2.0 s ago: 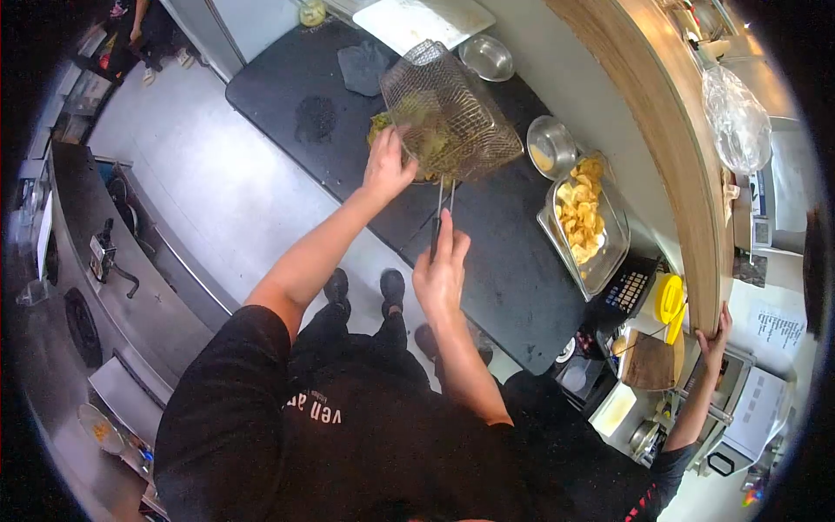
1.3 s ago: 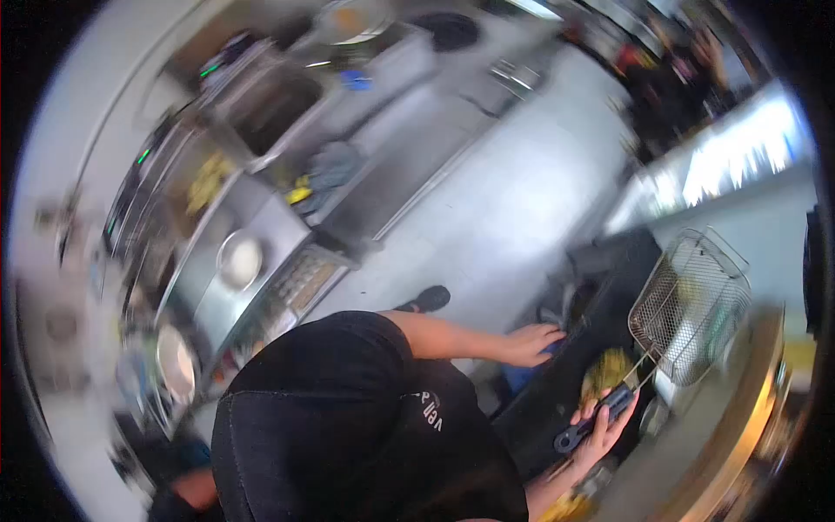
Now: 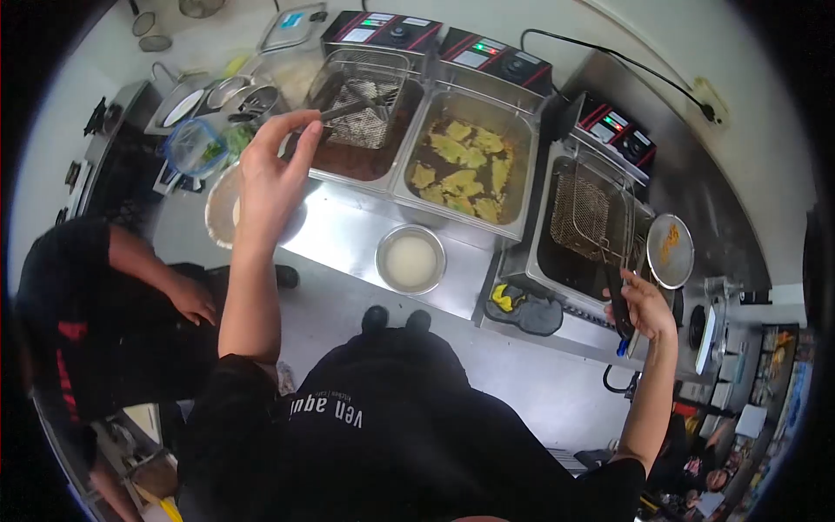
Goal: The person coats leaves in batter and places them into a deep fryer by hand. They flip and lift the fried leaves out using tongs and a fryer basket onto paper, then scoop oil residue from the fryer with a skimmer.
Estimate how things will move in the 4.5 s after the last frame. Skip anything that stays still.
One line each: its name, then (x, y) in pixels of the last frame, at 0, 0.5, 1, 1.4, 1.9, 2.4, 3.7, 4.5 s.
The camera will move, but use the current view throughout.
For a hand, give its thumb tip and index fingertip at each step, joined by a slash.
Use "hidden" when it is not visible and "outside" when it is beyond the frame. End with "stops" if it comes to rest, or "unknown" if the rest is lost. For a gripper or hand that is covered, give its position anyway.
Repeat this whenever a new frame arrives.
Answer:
long steel tongs: (324, 102) (324, 102) (340, 50) (505, 146) (500, 148) (498, 139) (473, 133) (530, 166)
steel tongs with slotted tips: (352, 108) (352, 108) (352, 108) (352, 108) (352, 108) (352, 108) (352, 108) (331, 77)
left hand: (316, 127)/(312, 118) (303, 136)/(297, 115) (300, 164)/(299, 134) (311, 158)/(314, 133) (311, 157)/(313, 133) (307, 160)/(310, 132) (308, 161)/(309, 133) (306, 94)/(301, 84)
right hand: (626, 287)/(621, 271) (433, 104)/(459, 125) (404, 94)/(422, 77) (549, 178)/(550, 174) (536, 179)/(536, 176) (546, 173)/(546, 169) (521, 158)/(519, 155) (562, 190)/(562, 193)

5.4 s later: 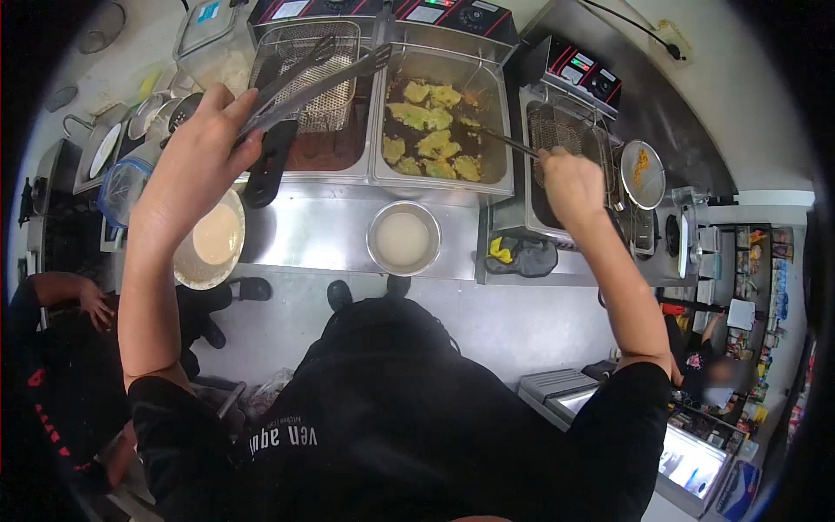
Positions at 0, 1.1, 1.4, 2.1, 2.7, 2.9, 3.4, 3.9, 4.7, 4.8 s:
long steel tongs: (511, 144) (495, 114) (502, 140) (503, 150) (514, 135) (509, 139) (507, 164) (515, 171) (496, 140) (495, 143)
steel tongs with slotted tips: (311, 85) (406, 81) (407, 91) (417, 114) (402, 116) (408, 115) (432, 126) (463, 162) (396, 102) (393, 102)
battered green leaf: (466, 167) (466, 167) (466, 167) (466, 167) (472, 165) (478, 146) (476, 158) stops
left hand: (250, 134)/(254, 90) (362, 74)/(364, 72) (365, 86)/(372, 76) (366, 120)/(380, 96) (352, 126)/(366, 101) (360, 125)/(374, 97) (385, 125)/(396, 101) (430, 163)/(432, 153) (352, 123)/(361, 93) (349, 123)/(358, 92)
right hand: (553, 168)/(552, 168) (524, 125)/(523, 126) (536, 153)/(533, 149) (537, 147)/(543, 143) (551, 124)/(546, 123) (553, 139)/(546, 128) (545, 167)/(538, 163) (546, 184)/(544, 172) (531, 152)/(535, 159) (529, 153)/(532, 159)

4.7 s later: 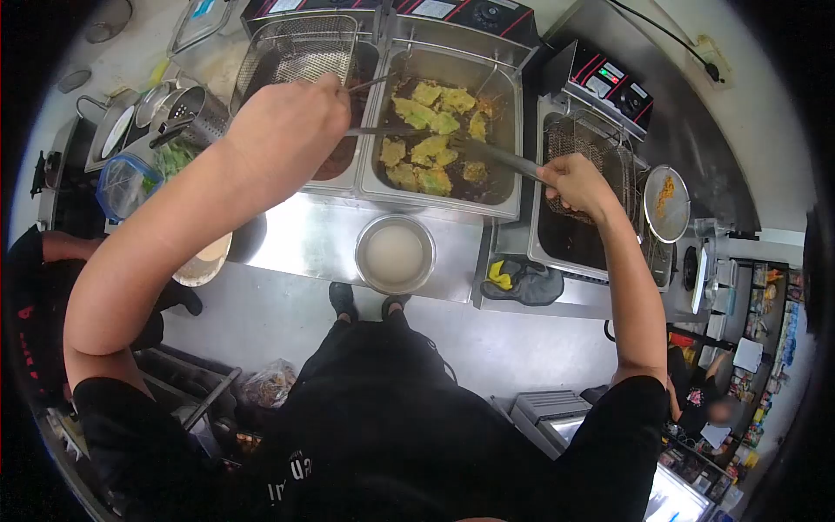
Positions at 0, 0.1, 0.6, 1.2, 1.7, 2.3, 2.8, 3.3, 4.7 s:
long steel tongs: (502, 157) (501, 159) (518, 161) (461, 186) (468, 177) (509, 184) (522, 167) (525, 187) (455, 171)
steel tongs with slotted tips: (370, 112) (366, 113) (350, 120) (362, 125) (414, 124) (407, 118) (387, 119) (413, 133) (327, 90)
battered green leaf: (433, 151) (433, 151) (439, 139) (472, 138) stops
battered green leaf: (433, 181) (433, 181) (433, 181) (433, 181) (433, 181) (442, 183) (447, 163) (438, 178) (438, 178)
left hand: (316, 139)/(327, 103) (312, 139)/(323, 102) (298, 146)/(303, 114) (307, 141)/(317, 124) (374, 145)/(376, 135) (362, 128)/(372, 114) (341, 123)/(348, 115) (363, 135)/(377, 117) (282, 111)/(292, 78)
right hand: (541, 174)/(545, 181) (539, 174)/(542, 181) (565, 192)/(568, 182) (501, 225)/(498, 204) (502, 213)/(508, 192) (552, 193)/(556, 193) (570, 184)/(571, 170) (567, 209)/(564, 188) (510, 203)/(508, 186)

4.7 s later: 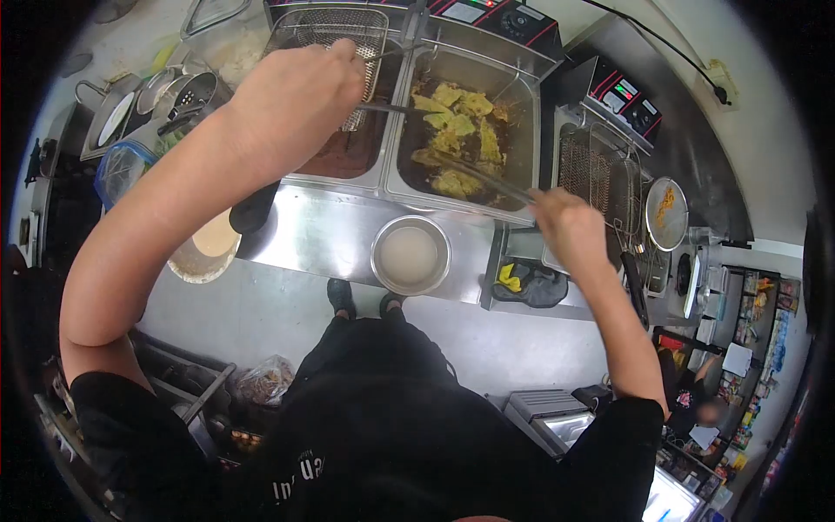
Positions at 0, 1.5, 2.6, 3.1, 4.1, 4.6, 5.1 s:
long steel tongs: (485, 179) (501, 195) (497, 188) (525, 192) (519, 190) (520, 192) (528, 193)
steel tongs with slotted tips: (378, 89) (439, 141) (453, 160) (445, 167) (450, 159) (435, 149) (427, 157)
left hand: (327, 105)/(341, 71) (394, 150)/(397, 138) (412, 167)/(414, 156) (404, 169)/(408, 156) (411, 165)/(413, 146) (395, 163)/(399, 135) (382, 139)/(385, 135)
right hand: (537, 214)/(535, 197) (535, 230)/(549, 204) (530, 228)/(546, 194) (561, 229)/(576, 190) (559, 220)/(564, 183) (560, 230)/(577, 186) (579, 223)/(578, 192)

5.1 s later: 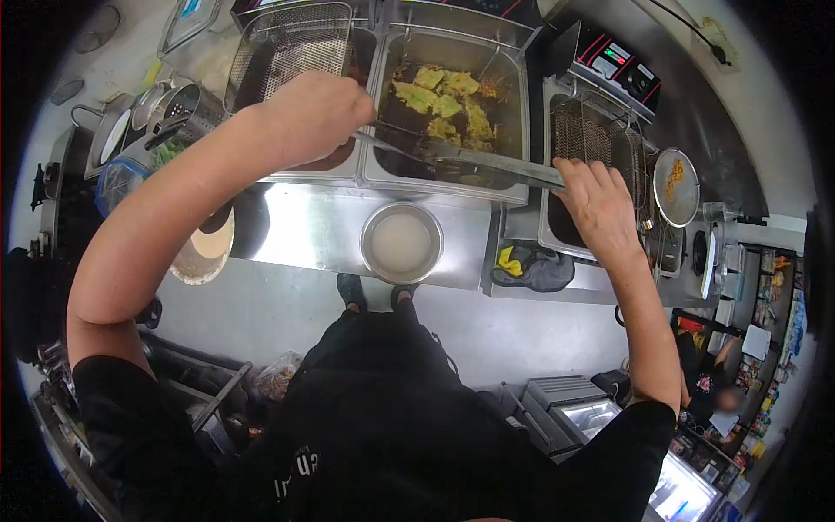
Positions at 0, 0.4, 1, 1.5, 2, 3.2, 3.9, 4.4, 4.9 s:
long steel tongs: (506, 166) (514, 161) (515, 161) (524, 161) (546, 159) (504, 159) (548, 157) (523, 164) (526, 145)
steel tongs with slotted tips: (389, 138) (373, 127) (373, 129) (384, 139) (398, 152) (406, 152) (408, 151) (404, 133) (407, 132)
left hand: (340, 126)/(343, 122) (328, 122)/(346, 107) (324, 123)/(348, 115) (339, 131)/(341, 125) (348, 154)/(345, 154) (359, 160)/(362, 149) (359, 174)/(363, 163) (344, 167)/(364, 137) (353, 163)/(361, 147)
right hand: (568, 195)/(561, 159) (590, 190)/(589, 160) (594, 186)/(594, 157) (600, 190)/(600, 160) (619, 195)/(619, 166) (543, 186)/(552, 166) (588, 186)/(591, 169) (566, 168)/(567, 160) (568, 155)/(572, 148)

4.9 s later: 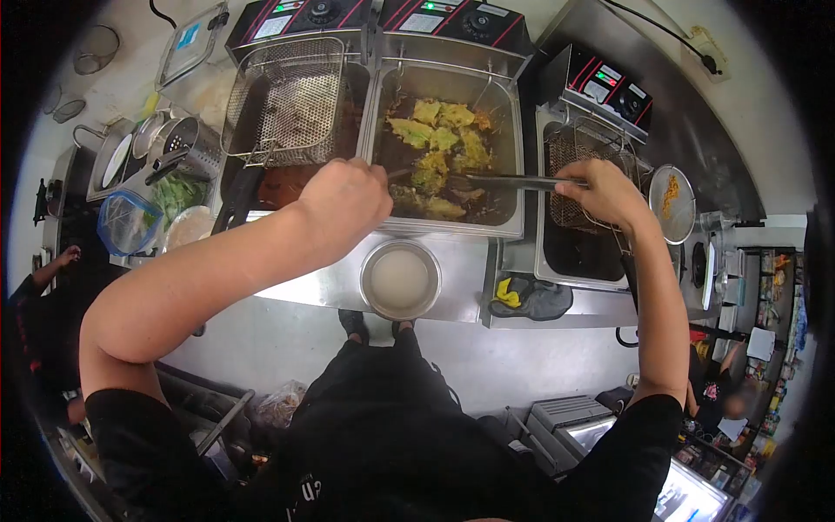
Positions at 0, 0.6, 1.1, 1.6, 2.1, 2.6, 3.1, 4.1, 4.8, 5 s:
long steel tongs: (519, 181) (530, 184) (505, 206) (547, 208) (526, 163) (502, 142) (520, 134) (478, 121) (514, 130) (522, 133)
steel tongs with slotted tips: (401, 176) (388, 166) (387, 164) (383, 157) (407, 126) (416, 123) (400, 118) (385, 111) (398, 97) (415, 102)
battered green leaf: (411, 132) (411, 132) (411, 132) (411, 132) (411, 132) (411, 132) (409, 132) (393, 128) (402, 131) (401, 134)
left hand: (349, 209)/(356, 192) (331, 203)/(341, 185) (333, 202)/(339, 187) (329, 194)/(337, 177) (367, 130)/(375, 114) (376, 137)/(382, 126) (365, 131)/(366, 124) (346, 125)/(347, 121) (358, 120)/(359, 113) (379, 114)/(382, 106)
right hand: (562, 190)/(565, 181) (581, 202)/(579, 189) (556, 210)/(556, 219) (596, 230)/(591, 202) (554, 179)/(559, 174) (543, 168)/(540, 158) (561, 152)/(563, 147) (517, 149)/(514, 132) (543, 134)/(547, 154) (553, 127)/(553, 161)

